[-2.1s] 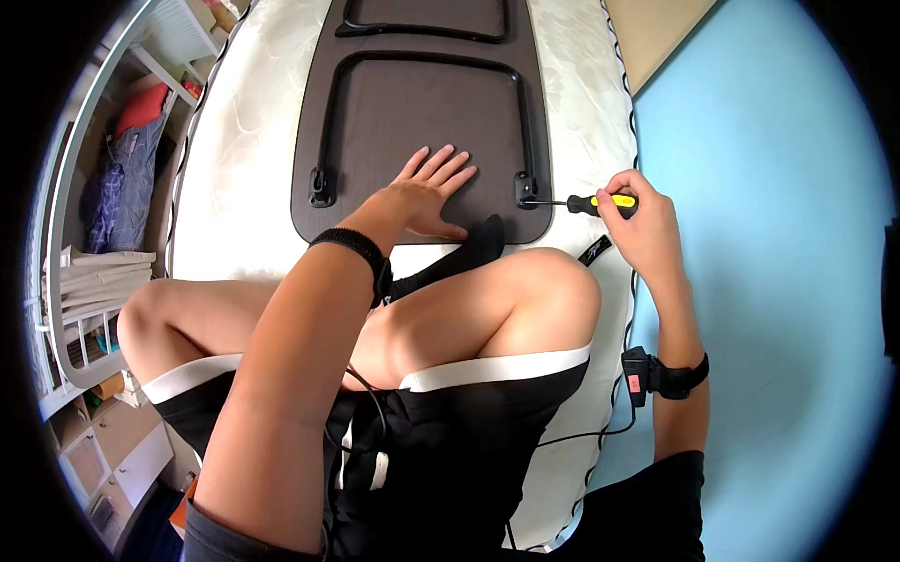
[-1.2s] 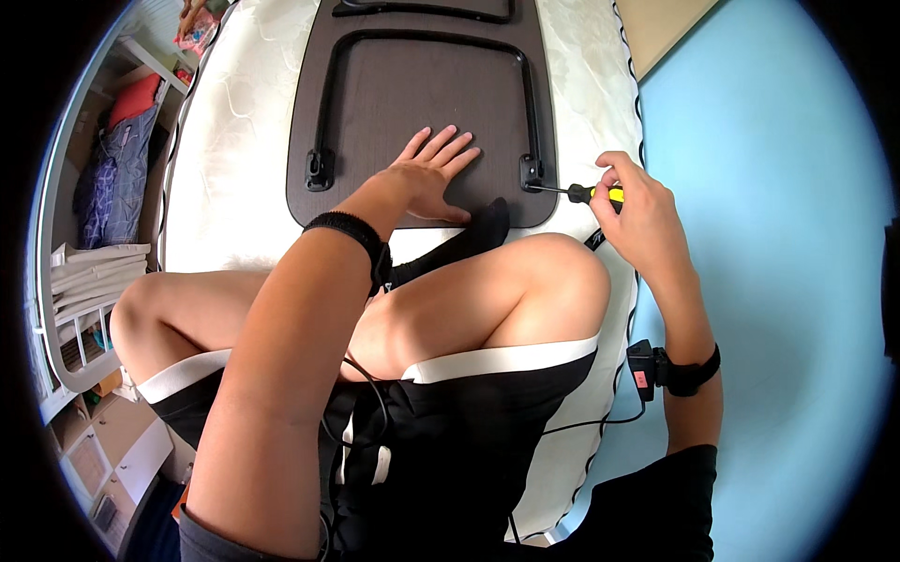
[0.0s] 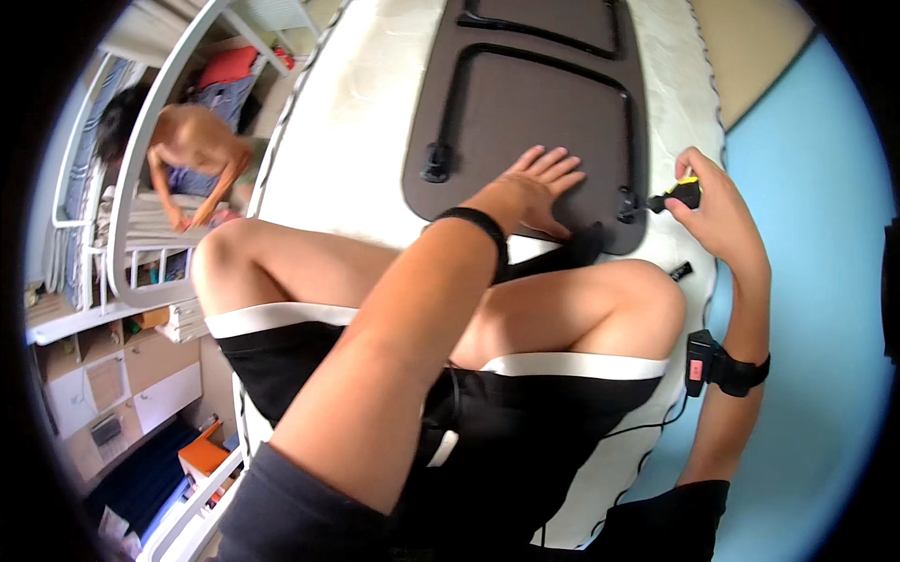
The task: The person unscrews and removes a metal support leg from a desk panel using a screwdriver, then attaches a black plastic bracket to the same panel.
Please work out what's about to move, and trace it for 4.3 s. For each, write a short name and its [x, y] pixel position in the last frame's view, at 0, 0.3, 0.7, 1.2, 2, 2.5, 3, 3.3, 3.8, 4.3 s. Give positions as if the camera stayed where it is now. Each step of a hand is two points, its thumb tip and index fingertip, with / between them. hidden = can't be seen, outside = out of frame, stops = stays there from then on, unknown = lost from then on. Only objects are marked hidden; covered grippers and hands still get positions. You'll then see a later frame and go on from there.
black and yellow screwdriver: [667, 201] [666, 198] [664, 196] [663, 190] [660, 194] [672, 204] [661, 203] [665, 193] [656, 204] [691, 200]
right hand: [674, 202]/[687, 176] [675, 179]/[703, 179] [658, 183]/[690, 175] [654, 187]/[679, 165] [654, 185]/[676, 168] [677, 197]/[690, 187] [677, 198]/[687, 179] [666, 195]/[675, 179] [661, 177]/[673, 166] [689, 196]/[697, 188]

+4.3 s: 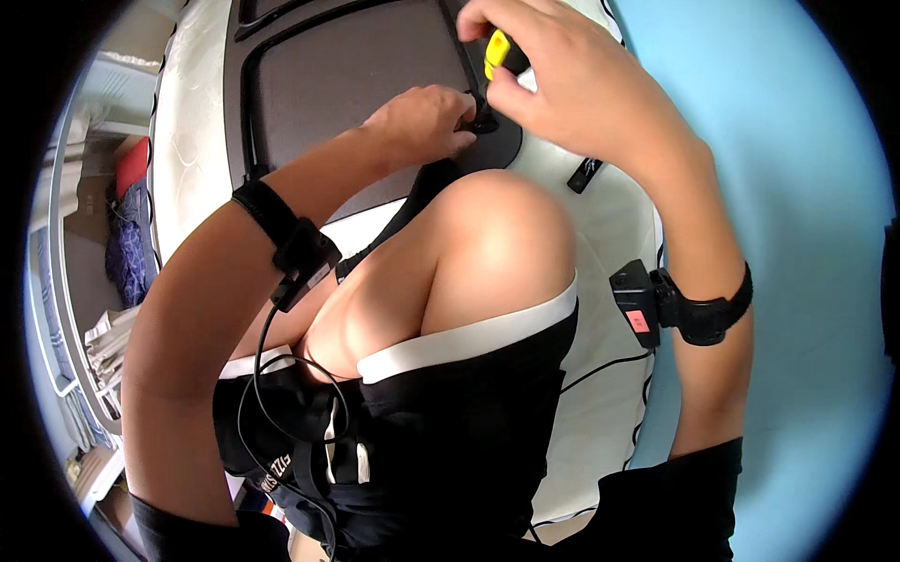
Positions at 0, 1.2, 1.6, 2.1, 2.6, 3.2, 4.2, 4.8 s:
black and yellow screwdriver: [498, 59] [515, 110] [521, 91] [533, 57] [628, 114] [602, 331] [591, 333] [591, 328]
black U-shaped metal leg with end brackets: [330, 15] [322, 13] [327, 11] [315, 5] outside outside outside outside
left hand: [465, 140]/[459, 126] [467, 117]/[449, 115] [474, 102]/[449, 105] [445, 106]/[424, 109] [450, 99]/[435, 97] [446, 105]/[420, 111] [586, 150]/[551, 144] [350, 26]/[327, 26]
right hand: [486, 56]/[499, 38] [491, 96]/[525, 64] [537, 25]/outside [535, 50]/[530, 32] [673, 119]/[676, 112] [634, 342]/[636, 340] [623, 342]/[627, 337] [624, 336]/[626, 332]

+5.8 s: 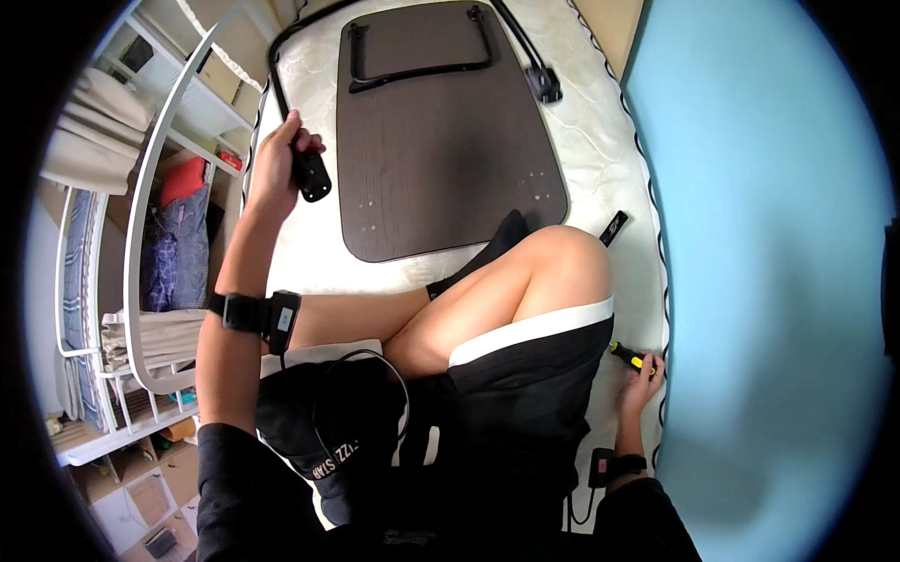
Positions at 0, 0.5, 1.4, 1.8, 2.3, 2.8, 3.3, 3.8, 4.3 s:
black and yellow screwdriver: [626, 354] [661, 368] [455, 143] [465, 135] [480, 155] [460, 141] [497, 126] [513, 113] [512, 105]
black U-shaped metal leg with end brackets: [359, 1] [315, 80] [320, 123] [305, 131] [304, 124] [303, 121] [308, 101] [303, 78] [252, 101]
left hand: [296, 112]/[302, 133] [280, 154]/[284, 169] [294, 203]/[302, 226] [289, 209]/[294, 229] [291, 208]/[295, 227] [299, 208]/[299, 226] [302, 205]/[301, 223] [306, 200]/[303, 223] [346, 177]/[350, 202]
right hand: [650, 357]/[649, 354] [670, 376]/[653, 369] [431, 161]/[440, 175] [438, 147]/[457, 158] [451, 165]/[462, 179] [440, 154]/[456, 169] [456, 133]/[456, 146] [463, 129]/[475, 118] [488, 114]/[483, 119]

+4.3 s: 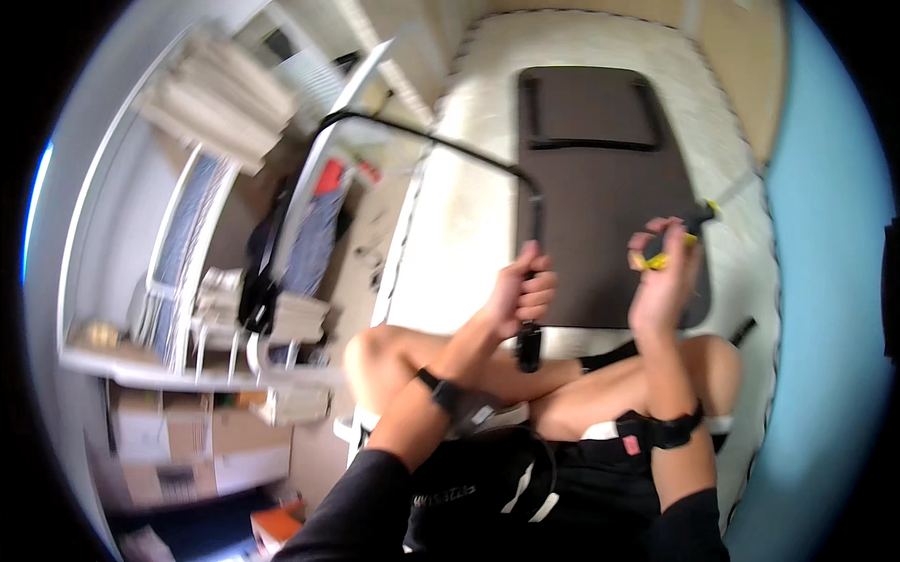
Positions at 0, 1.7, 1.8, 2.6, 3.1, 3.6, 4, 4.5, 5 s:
black and yellow screwdriver: [699, 218] [527, 343] [529, 335] [461, 337] [562, 266] [388, 253] [443, 299] [463, 234] [538, 218]
black U-shaped metal leg with end brackets: [433, 139] [478, 111] [479, 115] [590, 180] [581, 138] [470, 140] [415, 217] [409, 193] [439, 172]
left hand: [530, 243]/[532, 269] [591, 273]/[587, 303] [597, 282]/[592, 311] [633, 331]/[617, 355] [623, 336]/[599, 361] [591, 300]/[597, 325] [486, 252]/[514, 253] [389, 233]/[451, 232] [366, 244]/[395, 211]
right hand: [682, 225]/[671, 224] [500, 379]/[508, 345] [501, 374]/[510, 339] [462, 362]/[468, 332] [523, 286]/[514, 287] [356, 297]/[369, 298] [408, 355]/[422, 345] [424, 301]/[439, 291] [506, 254]/[510, 256]

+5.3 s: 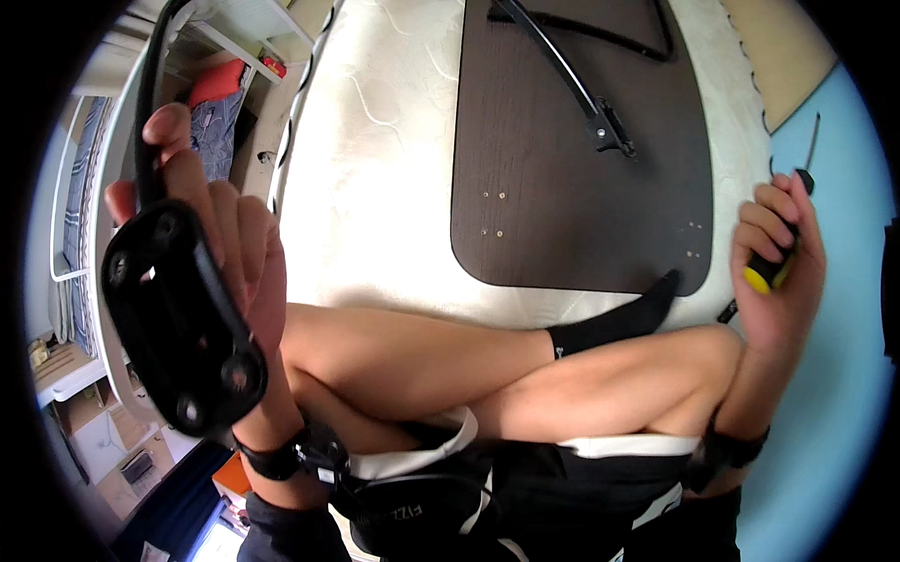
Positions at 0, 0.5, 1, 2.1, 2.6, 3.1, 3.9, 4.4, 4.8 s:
black and yellow screwdriver: [799, 190] [828, 255] [842, 306] [845, 223] [585, 188] [583, 211] [577, 217] [586, 227] [583, 227]
black U-shaped metal leg with end brackets: [149, 98] [565, 110] hidden [447, 11] [362, 55] [382, 96] [430, 159] [431, 168] [438, 165]
left hand: [113, 186]/[157, 117] [192, 130]/[259, 88] unknown

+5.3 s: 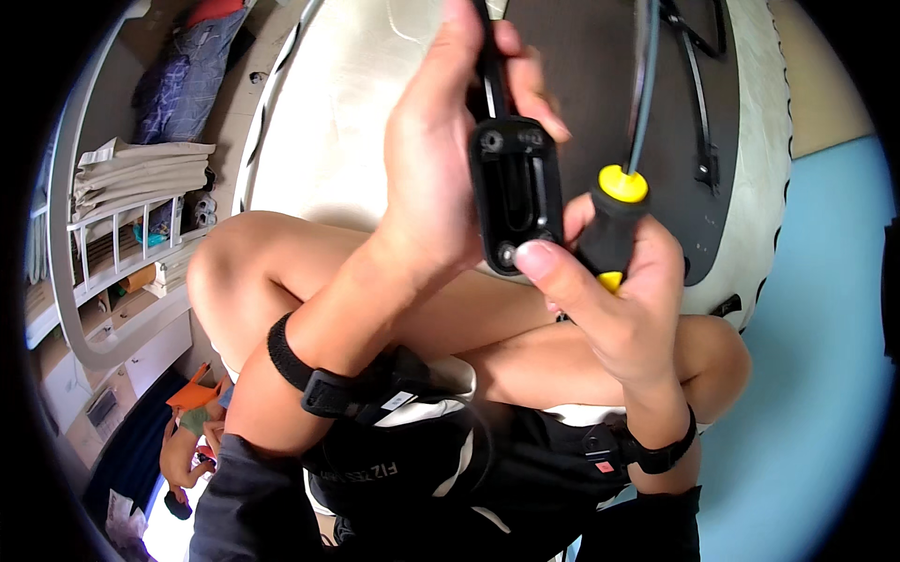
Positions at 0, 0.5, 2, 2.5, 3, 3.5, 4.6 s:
black and yellow screwdriver: [619, 201] [599, 208] [576, 224] [790, 178] [794, 264] [772, 305] [768, 283]
black U-shaped metal leg with end brackets: [494, 84] [491, 112] [474, 120] [457, 91] [451, 91] [436, 32] [433, 34]
left hand: [456, 8]/[514, 52] [476, 4]/[528, 103] [519, 22]/[487, 93] [492, 1]/[457, 52] outside/[463, 41] [548, 17]/[476, 58] [557, 11]/[472, 52]
right hand: [528, 249]/[554, 243] [501, 281]/[527, 237] [531, 302]/[510, 279] [765, 249]/[768, 175] [845, 384]/[864, 299] [821, 396]/[852, 323] [817, 390]/[844, 307]

